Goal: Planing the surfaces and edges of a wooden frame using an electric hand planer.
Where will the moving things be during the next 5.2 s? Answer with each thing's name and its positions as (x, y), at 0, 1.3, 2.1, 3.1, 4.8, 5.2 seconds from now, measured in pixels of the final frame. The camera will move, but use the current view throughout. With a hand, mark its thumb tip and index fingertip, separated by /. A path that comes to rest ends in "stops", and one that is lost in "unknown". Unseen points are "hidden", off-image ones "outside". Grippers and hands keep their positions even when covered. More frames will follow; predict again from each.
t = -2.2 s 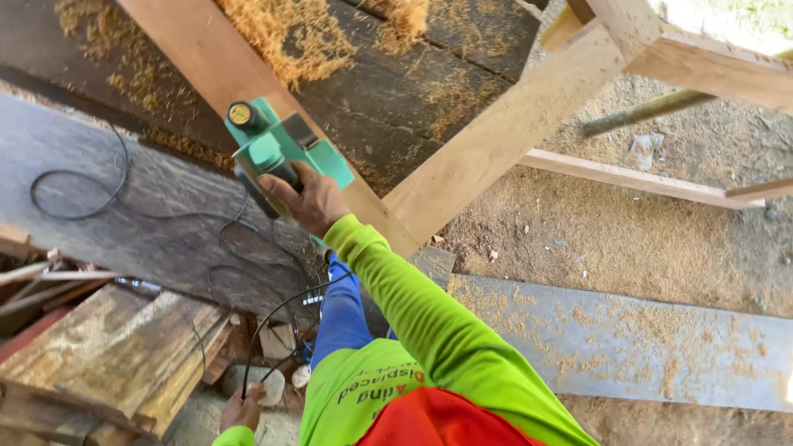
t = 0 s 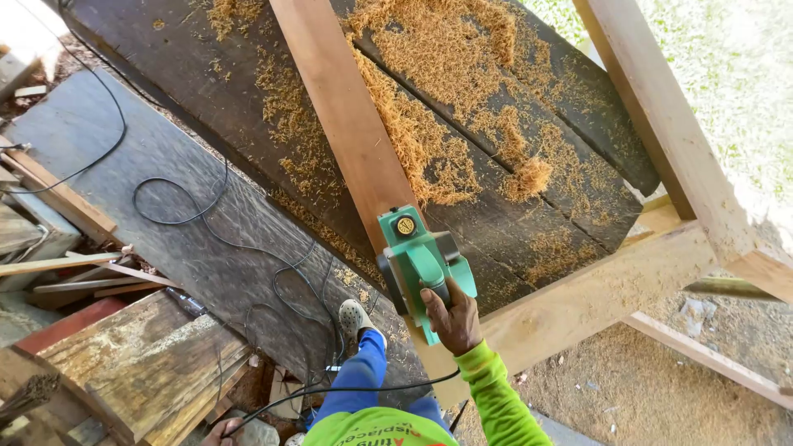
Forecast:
green electric hand planer: (423, 269) (344, 23) outside outside outside outside
black planer power cord: (316, 391) (281, 219) hidden outside stops
left hand: (242, 429)/(248, 419) (212, 228)/(217, 228) unknown
right hand: (424, 290)/(422, 284) (339, 25)/(345, 43) outside outside outside outside

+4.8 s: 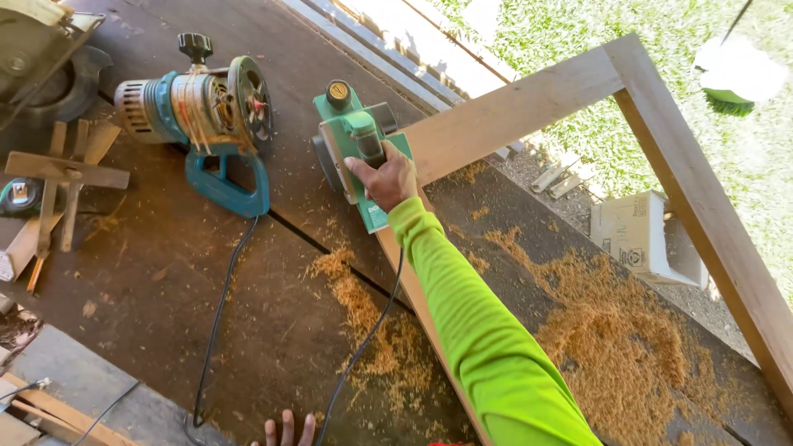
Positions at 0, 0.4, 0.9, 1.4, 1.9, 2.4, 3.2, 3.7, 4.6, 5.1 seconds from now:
green electric hand planer: (359, 151) (436, 276) outside outside outside outside (496, 367) (462, 299) (393, 192) (372, 140)
left hand: (307, 429)/(307, 412) (265, 432)/(280, 377) outside/(352, 401) outside outside outside outside/(271, 405) (245, 434)/(250, 375) unknown
right hand: (347, 160)/(357, 153) (438, 302)/(441, 280) outside outside outside outside (504, 402)/(508, 385) (471, 329)/(477, 314) (402, 213)/(408, 193) (377, 154)/(390, 144)

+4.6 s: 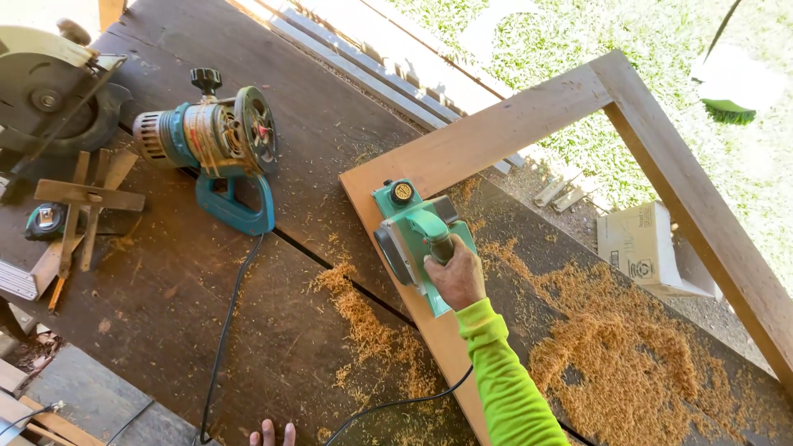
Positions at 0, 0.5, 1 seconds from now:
green electric hand planer: (419, 239) (400, 196) (419, 137)
right hand: (427, 257)/(432, 240) (405, 207)/(416, 198) (422, 159)/(429, 158)

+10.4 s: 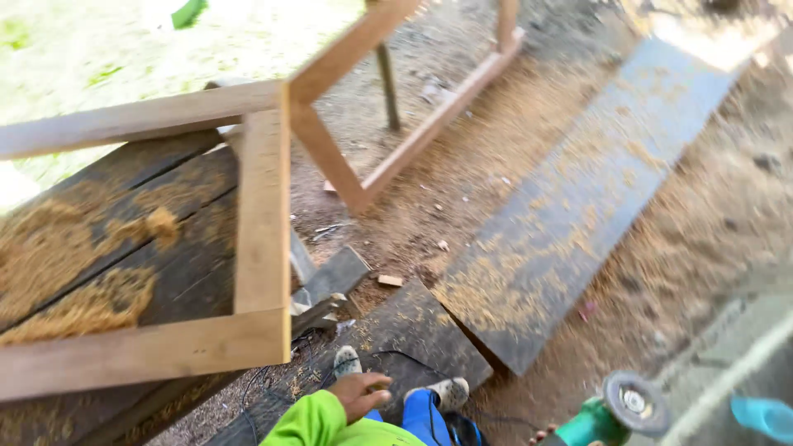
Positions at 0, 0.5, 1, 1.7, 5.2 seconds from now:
green angle grinder with sanding disc: hidden (460, 300) (352, 296) (316, 283) outside
left hand: (386, 396)/(388, 380) (392, 410)/(397, 345) (277, 399)/(307, 350) (246, 374)/(275, 346) unknown

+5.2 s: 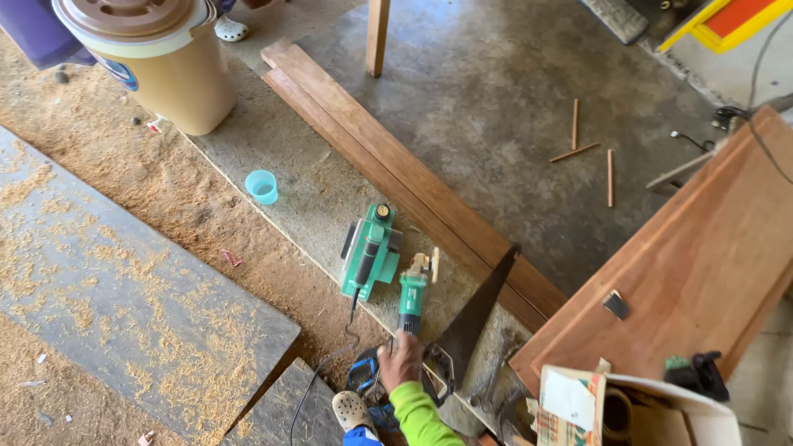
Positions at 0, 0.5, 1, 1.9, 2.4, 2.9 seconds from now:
green angle grinder with sanding disc: (414, 292) (459, 274) stops
right hand: (382, 347)/(400, 328) outside outside outside outside outside

